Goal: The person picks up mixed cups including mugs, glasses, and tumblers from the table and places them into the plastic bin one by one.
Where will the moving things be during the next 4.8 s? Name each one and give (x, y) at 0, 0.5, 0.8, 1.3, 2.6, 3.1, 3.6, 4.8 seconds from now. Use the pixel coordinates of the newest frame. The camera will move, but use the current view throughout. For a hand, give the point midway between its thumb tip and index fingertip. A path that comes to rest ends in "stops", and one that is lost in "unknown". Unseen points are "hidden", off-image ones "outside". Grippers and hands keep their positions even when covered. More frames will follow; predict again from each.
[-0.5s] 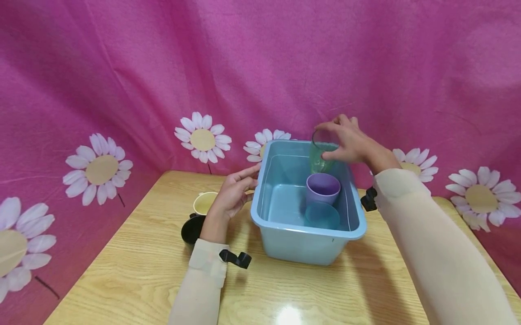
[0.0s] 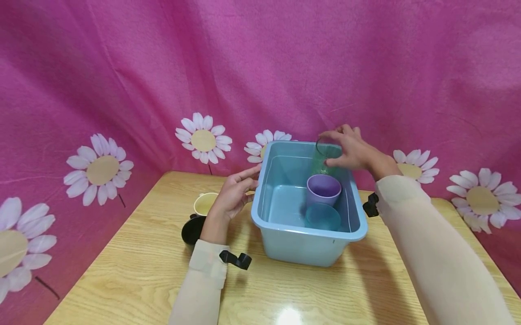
green transparent glass: (326, 156) (325, 159) (323, 160) (321, 163) (319, 166) (319, 167) (320, 167) (324, 169)
right hand: (322, 151) (320, 156) (319, 158) (316, 161) (315, 168) (314, 169) (316, 169) (336, 155)

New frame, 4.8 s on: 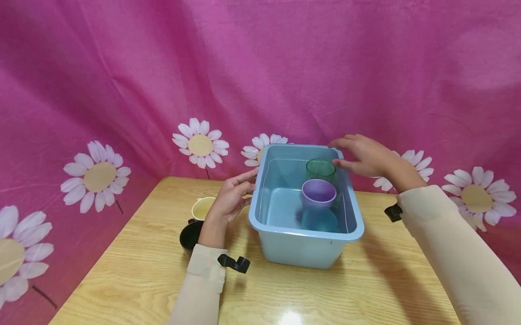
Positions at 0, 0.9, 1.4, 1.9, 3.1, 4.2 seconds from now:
left hand: (261, 175) (260, 176) (260, 176) (260, 176) (258, 176) (238, 188)
right hand: (332, 156) (349, 169) (348, 177) stops

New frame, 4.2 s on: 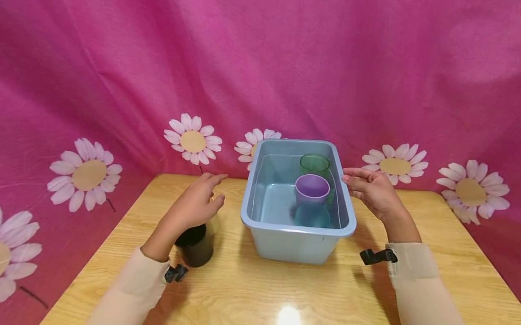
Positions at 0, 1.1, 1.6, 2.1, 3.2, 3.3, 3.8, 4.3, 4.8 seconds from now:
black mug: (195, 246) (198, 244) (196, 243) (198, 245) (201, 239) (203, 236) (213, 211) (227, 185) (264, 165)
left hand: (231, 185) (212, 232) (213, 233) (212, 234) (215, 233) (215, 229) (219, 206) (231, 184) (263, 171)

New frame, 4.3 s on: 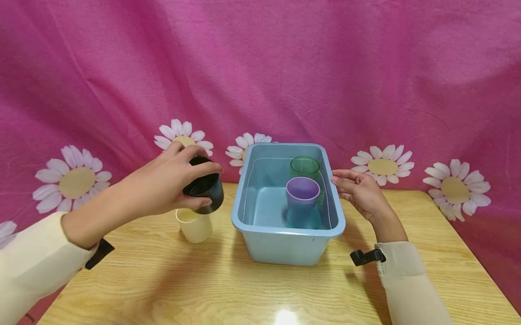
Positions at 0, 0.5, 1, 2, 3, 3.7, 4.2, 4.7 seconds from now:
black mug: (204, 186) (234, 169) (256, 172) (266, 193) (271, 211) (273, 215) (274, 218) (269, 216)
left hand: (221, 187) (251, 173) (272, 176) (281, 194) (283, 215) (280, 218) (280, 218) (285, 213)

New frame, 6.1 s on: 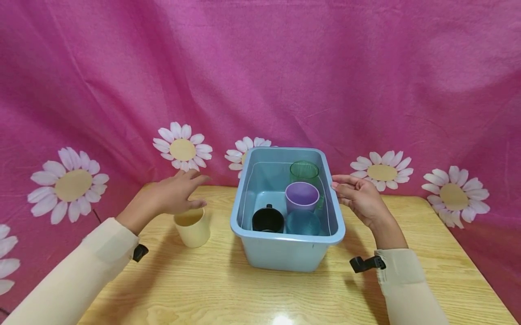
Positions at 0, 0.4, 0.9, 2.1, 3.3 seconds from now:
pale yellow mug: (192, 227) (192, 227) (194, 226) (196, 202) (225, 158)
left hand: (214, 191) (207, 202) (207, 209) (208, 192) (236, 152)

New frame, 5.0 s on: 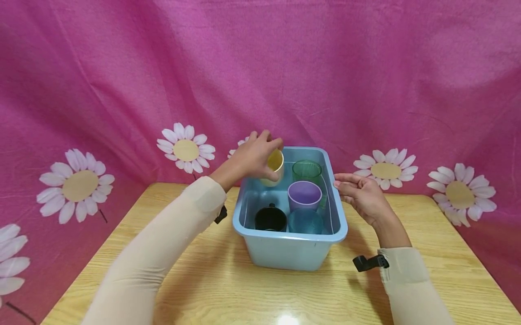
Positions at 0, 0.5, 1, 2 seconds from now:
pale yellow mug: (272, 167) (274, 176) (274, 184) (275, 191)
left hand: (283, 164) (286, 172) (284, 180) (280, 193)

